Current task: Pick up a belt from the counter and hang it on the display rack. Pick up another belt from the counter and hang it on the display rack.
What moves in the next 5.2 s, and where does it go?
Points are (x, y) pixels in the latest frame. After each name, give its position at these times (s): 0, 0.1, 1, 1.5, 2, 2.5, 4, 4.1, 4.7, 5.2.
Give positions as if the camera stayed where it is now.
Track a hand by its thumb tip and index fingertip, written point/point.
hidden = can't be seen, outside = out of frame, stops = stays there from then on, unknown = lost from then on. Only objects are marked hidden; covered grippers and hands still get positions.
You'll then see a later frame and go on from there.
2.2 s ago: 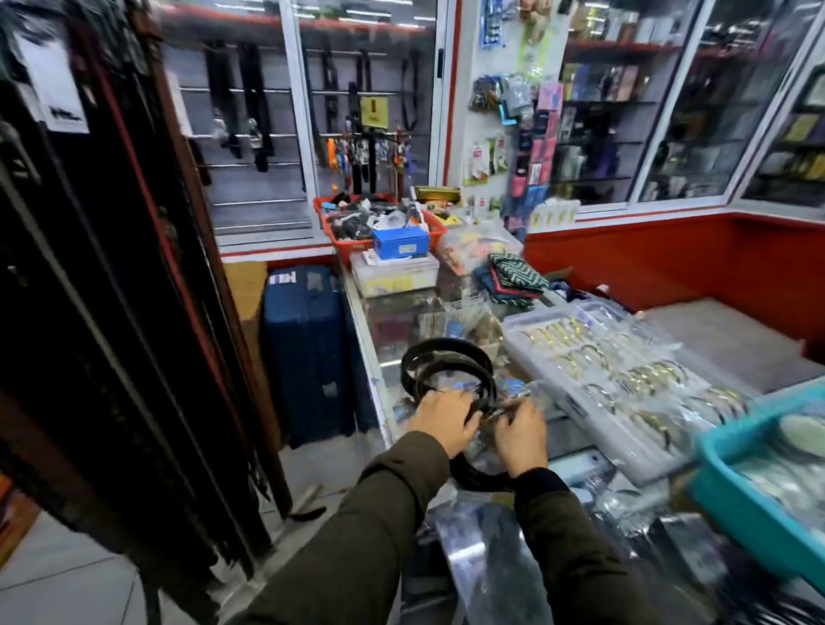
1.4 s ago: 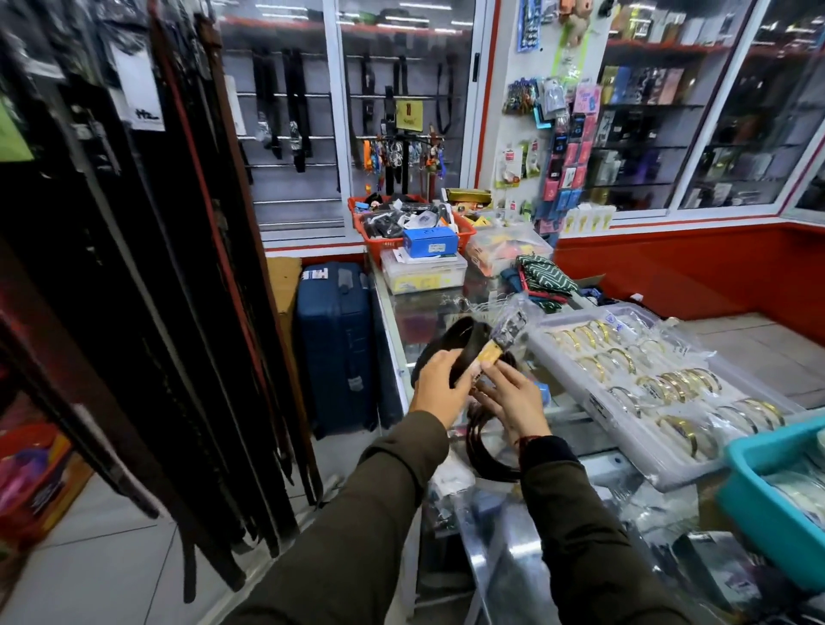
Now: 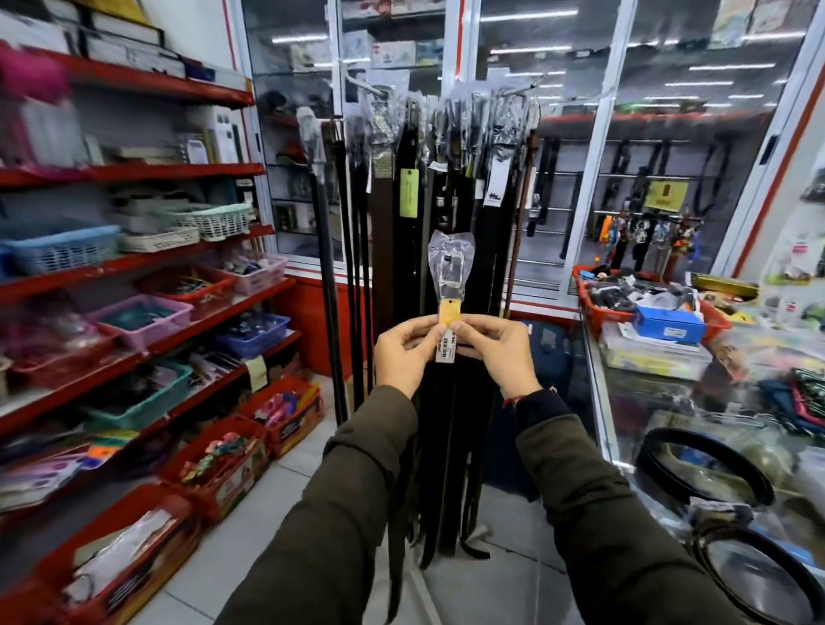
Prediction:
dark brown belt with yellow tag: (436, 406) (421, 393) (326, 255) (326, 255) (360, 279) stops
black belt with yellow and white tag: (758, 573) (758, 573) (758, 573) (758, 573) (758, 573) (758, 573) (737, 528) (711, 515) (519, 455) (432, 366)
left hand: (443, 331)/(438, 322) (430, 314)/(426, 305) (338, 129)/(339, 126) (347, 149)/(350, 151) (372, 206)/(355, 166) (484, 345)/(478, 305) (771, 582)/(767, 555) (738, 553)/(732, 523) (530, 397)/(528, 382) (427, 268)/(425, 257)
right hand: (455, 325)/(453, 318) (442, 310)/(439, 303) (353, 130)/(355, 128) (361, 154)/(361, 154) (410, 197)/(412, 180) (526, 338)/(546, 308) (790, 590)/(797, 572) (760, 557)/(769, 540) (547, 397)/(549, 382) (444, 270)/(445, 252)

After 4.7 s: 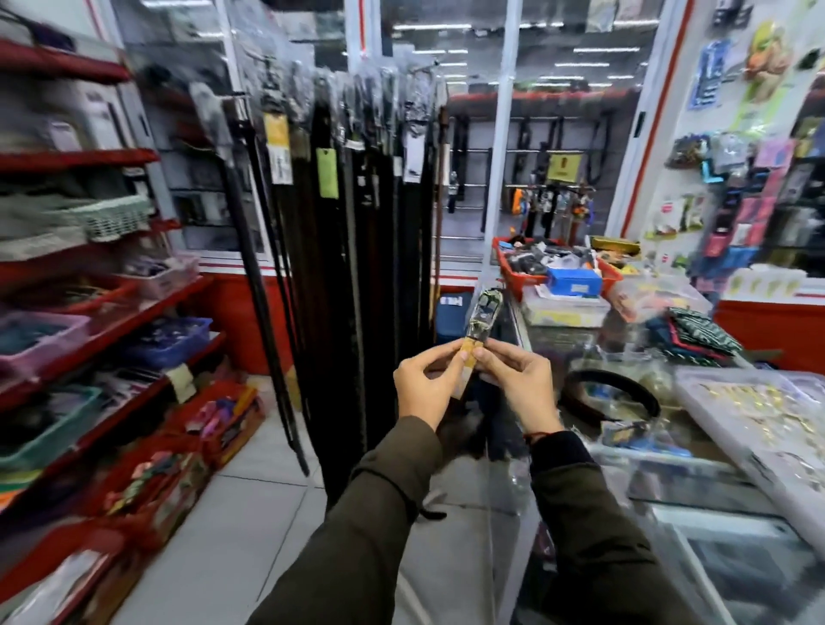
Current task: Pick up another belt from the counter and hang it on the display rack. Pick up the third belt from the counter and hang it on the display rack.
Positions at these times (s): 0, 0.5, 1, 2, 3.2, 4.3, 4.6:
black belt with yellow and white tag: (462, 412) (368, 338) (293, 264) (297, 245) stops
black belt with wide silver buckle: (610, 397) (610, 397) (610, 397) (610, 397) (608, 395) (549, 383) (529, 392)
left hand: (465, 356)/(462, 344) (357, 246)/(354, 235) (264, 112)/(258, 104) (305, 193)/(284, 149) (592, 407)/(589, 382) (521, 386)/(511, 388) (506, 352)/(498, 351)
right hand: (480, 354)/(480, 340) (374, 247)/(372, 230) (280, 117)/(283, 99) (340, 188)/(342, 154) (614, 431)/(630, 402) (544, 398)/(543, 391) (517, 359)/(521, 354)

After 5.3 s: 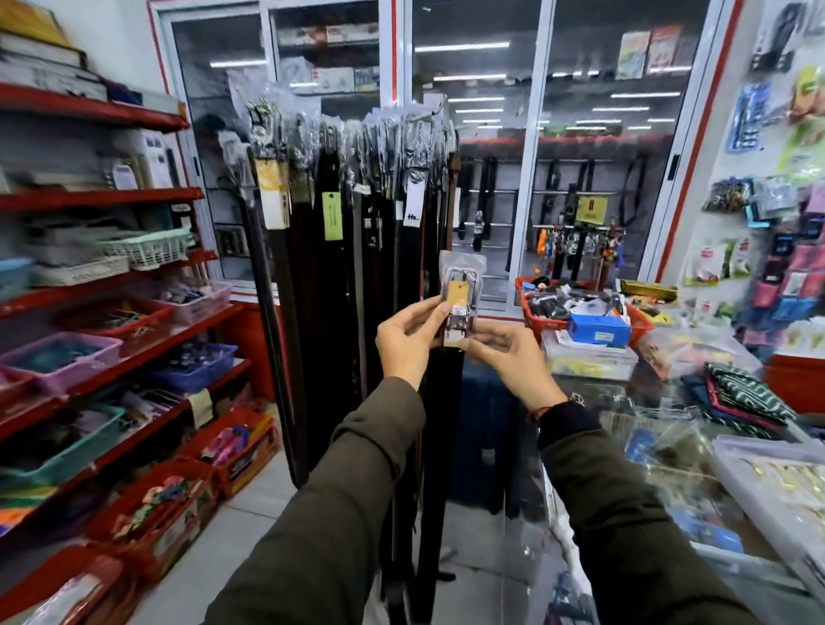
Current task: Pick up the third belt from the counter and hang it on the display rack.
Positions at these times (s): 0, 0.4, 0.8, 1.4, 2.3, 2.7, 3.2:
black belt with wide silver buckle: (441, 425) (428, 310) (447, 276) (441, 271) (374, 226) stops
left hand: (446, 308)/(442, 301) (427, 216)/(424, 211) (440, 158)/(434, 161) (421, 181)/(421, 176) (400, 191)/(390, 139) (295, 183)/(278, 129) (271, 193)/(256, 145)
right hand: (462, 347)/(461, 329) (449, 225)/(450, 215) (458, 170)/(456, 167) (460, 190)/(463, 162) (423, 202)/(435, 153) (326, 188)/(336, 139) (281, 192)/(284, 145)

